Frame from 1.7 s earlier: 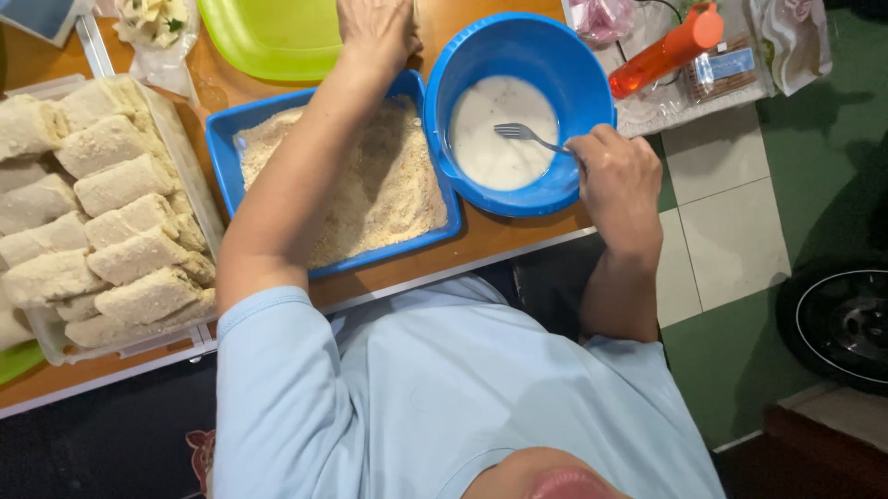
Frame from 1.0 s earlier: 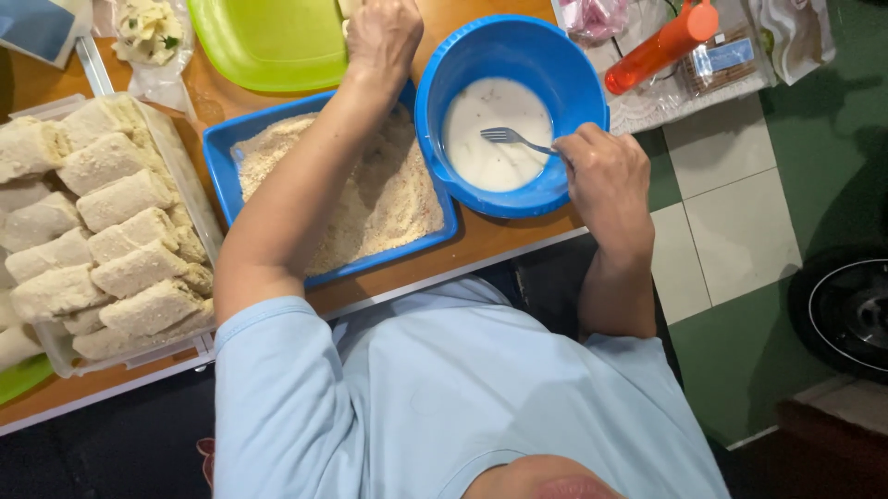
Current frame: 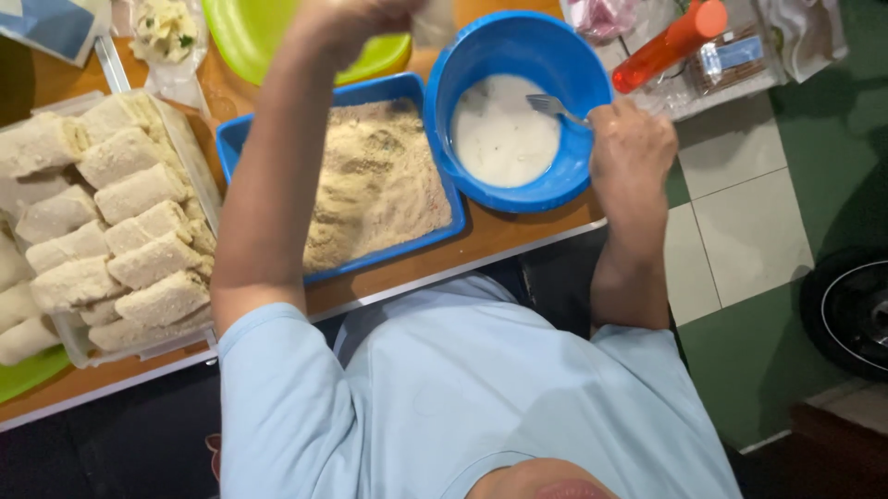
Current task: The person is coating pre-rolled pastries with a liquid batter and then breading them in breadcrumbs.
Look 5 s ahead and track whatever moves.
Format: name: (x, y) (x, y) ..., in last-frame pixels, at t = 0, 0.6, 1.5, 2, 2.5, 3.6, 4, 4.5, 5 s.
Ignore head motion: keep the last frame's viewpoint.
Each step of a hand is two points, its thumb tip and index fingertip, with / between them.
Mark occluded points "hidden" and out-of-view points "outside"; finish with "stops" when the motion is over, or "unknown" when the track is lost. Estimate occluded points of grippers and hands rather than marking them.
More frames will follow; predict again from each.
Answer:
metal fork: (566, 112) (572, 103) (529, 123) (564, 118) stops
rolled pastry: (433, 21) (510, 68) (516, 70) (536, 74) (548, 90) (542, 91) (541, 88) (546, 97) (548, 98)
left hand: (432, 3)/outside (500, 50)/(498, 44) (516, 66)/(512, 43) (520, 58)/(531, 44) (540, 102)/(549, 71) (543, 100)/(551, 82) (534, 85)/(538, 71) (538, 96)/(545, 81) (535, 92)/(538, 79)
right hand: (604, 124)/(596, 125) (593, 127)/(586, 128) (559, 122)/(546, 117) (530, 110)/(544, 57) (551, 108)/(555, 82) (554, 99)/(568, 91) (585, 106)/(611, 100) (568, 102)/(565, 74) (550, 107)/(555, 83)

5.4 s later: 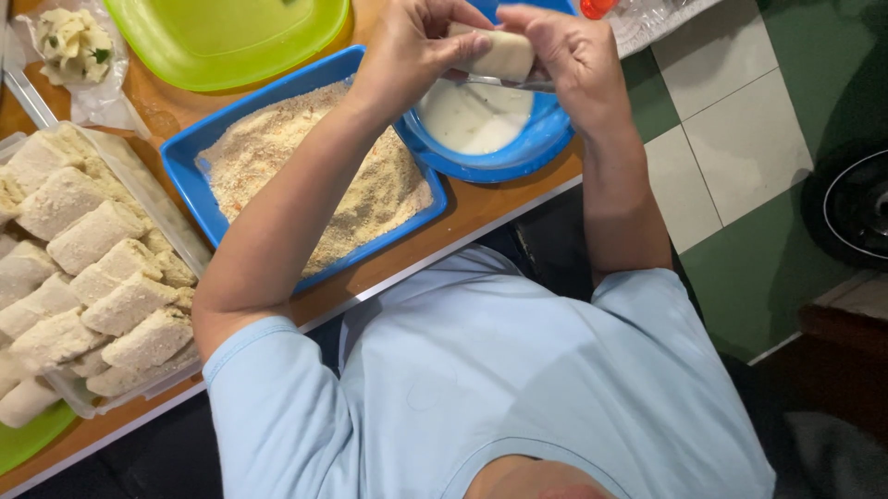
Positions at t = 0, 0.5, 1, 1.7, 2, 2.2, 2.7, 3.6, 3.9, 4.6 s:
metal fork: (511, 82) (502, 80) (527, 43) (477, 74) (488, 55) (492, 28) (477, 22) (534, 67) (508, 66) (505, 49)
rolled pastry: (491, 53) (460, 121) (446, 110) (440, 80) (440, 80) (440, 80) (440, 80) (440, 80) (434, 103) (454, 69)
left hand: (487, 38)/(492, 29) (461, 92)/(465, 88) (453, 36)/(460, 27) (408, 27)/(423, 8) (410, 17)/outside (420, 20)/outside (426, 88)/(417, 16) (428, 120)/(401, 55) (430, 88)/(408, 31) (423, 52)/(422, 23)
right hand: (531, 32)/(506, 18) (532, 79)/(521, 78) (583, 56)/(571, 52) (521, 75)/(516, 77) (533, 60)/(530, 55) (537, 40)/(538, 34) (527, 28)/(524, 18) (583, 72)/(577, 70) (553, 73)/(543, 70) (566, 59)/(558, 59)

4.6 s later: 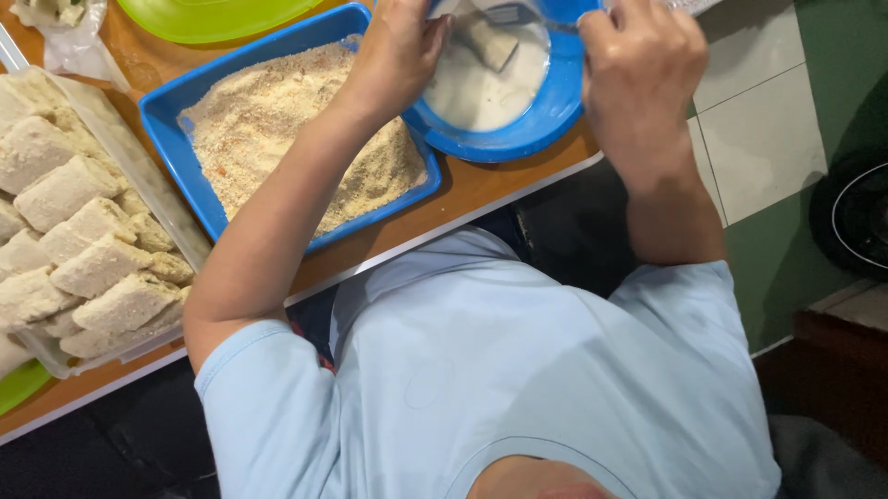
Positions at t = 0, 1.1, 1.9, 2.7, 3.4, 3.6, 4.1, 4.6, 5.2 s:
metal fork: (538, 21) (554, 16) (504, 88) (521, 59) (560, 1) (567, 1) (513, 64) (507, 71) (538, 25)
rolled pastry: (486, 39) (483, 40) (483, 40) (495, 27) (496, 18) (498, 18) (470, 94) (477, 54) (483, 42)
left hand: (447, 21)/outside (444, 7)/outside (448, 5)/outside (448, 2)/outside (450, 4)/outside (450, 4)/outside (454, 4)/outside (455, 1)/(444, 9) (459, 2)/(451, 1)
right hand: (603, 35)/(595, 35) (610, 19)/(603, 26) (555, 91)/(549, 88) (573, 81)/(570, 77) (618, 8)/(605, 2) (608, 13)/(596, 8) (580, 79)/(565, 80) (567, 72)/(552, 76) (608, 34)/(589, 32)

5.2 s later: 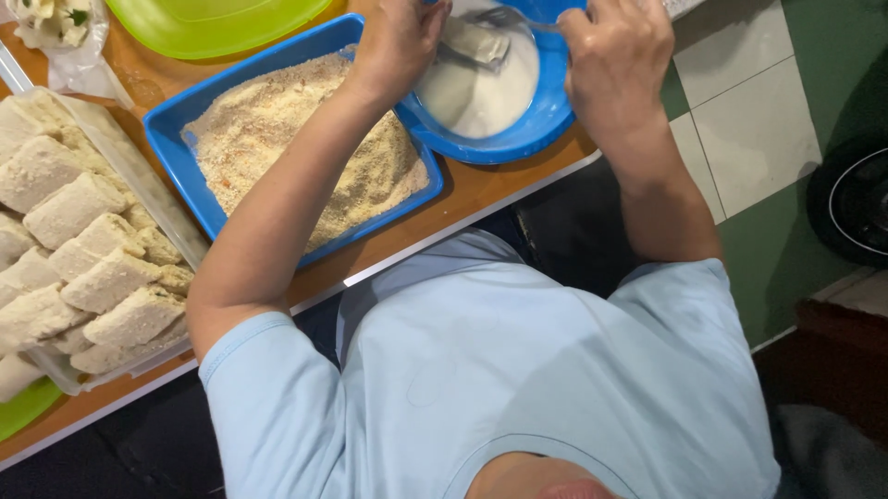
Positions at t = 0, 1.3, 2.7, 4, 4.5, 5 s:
metal fork: (527, 24) (502, 66) (539, 50) hidden hidden hidden
rolled pastry: (473, 42) (444, 79) (466, 112) (480, 83) (481, 89) (483, 90)
left hand: (448, 3)/(441, 2) (451, 11)/(445, 1) (455, 82)/(464, 77) (473, 104)/(473, 73) (457, 110)/(463, 76) (459, 108)/(466, 74)
right hand: (597, 30)/(578, 29) (541, 58)/(539, 57) (568, 52)/(562, 53) (481, 113)/(476, 65) (478, 112)/(477, 78) (479, 112)/(478, 76)

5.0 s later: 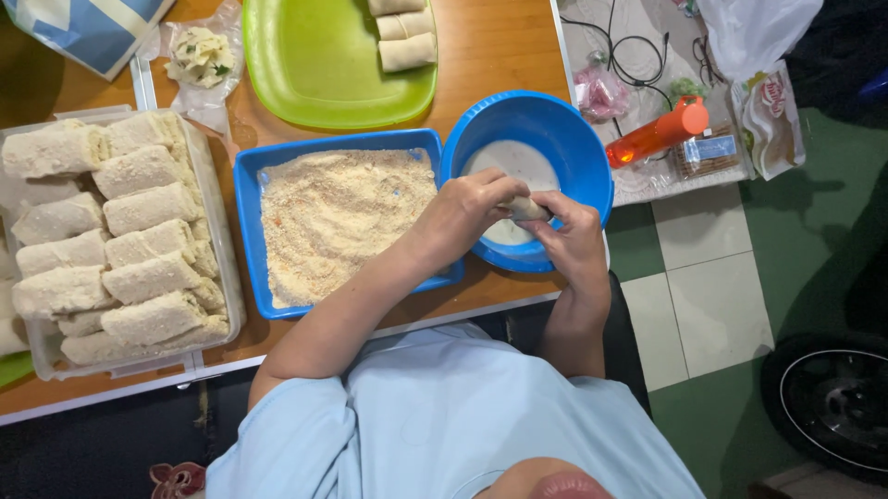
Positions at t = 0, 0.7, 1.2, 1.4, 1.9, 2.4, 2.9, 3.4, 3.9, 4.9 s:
rolled pastry: (523, 208) (527, 206) (530, 207) (532, 205) (536, 194) (527, 191) (528, 193) (443, 200) (358, 206) (368, 220)
left hand: (510, 214)/(524, 192) (513, 212)/(528, 190) (514, 211)/(528, 189) (517, 211)/(527, 186) (517, 200)/(519, 172) (511, 191)/(514, 170) (507, 191)/(509, 172) (421, 203)/(422, 175) (345, 216)/(336, 193) (363, 302)/(343, 249)
right hand: (517, 223)/(524, 197) (521, 220)/(528, 195) (523, 219)/(529, 196) (527, 219)/(533, 193) (540, 210)/(547, 185) (535, 209)/(543, 185) (534, 206)/(541, 180) (457, 215)/(462, 186) (378, 214)/(375, 190) (400, 295)/(391, 264)

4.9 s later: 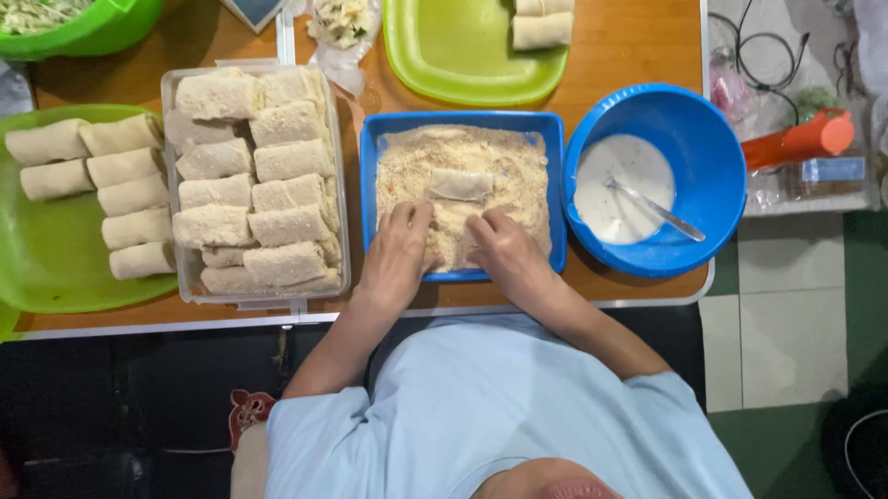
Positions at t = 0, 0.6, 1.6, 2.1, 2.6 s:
left hand: (437, 260)/(427, 205) (427, 189)/(437, 161) (431, 266)/(412, 193) (423, 217)/(426, 200) (426, 208)/(443, 159)
right hand: (474, 259)/(471, 228) (464, 186)/(451, 168) (473, 268)/(470, 224) (456, 234)/(443, 218) (466, 207)/(458, 161)

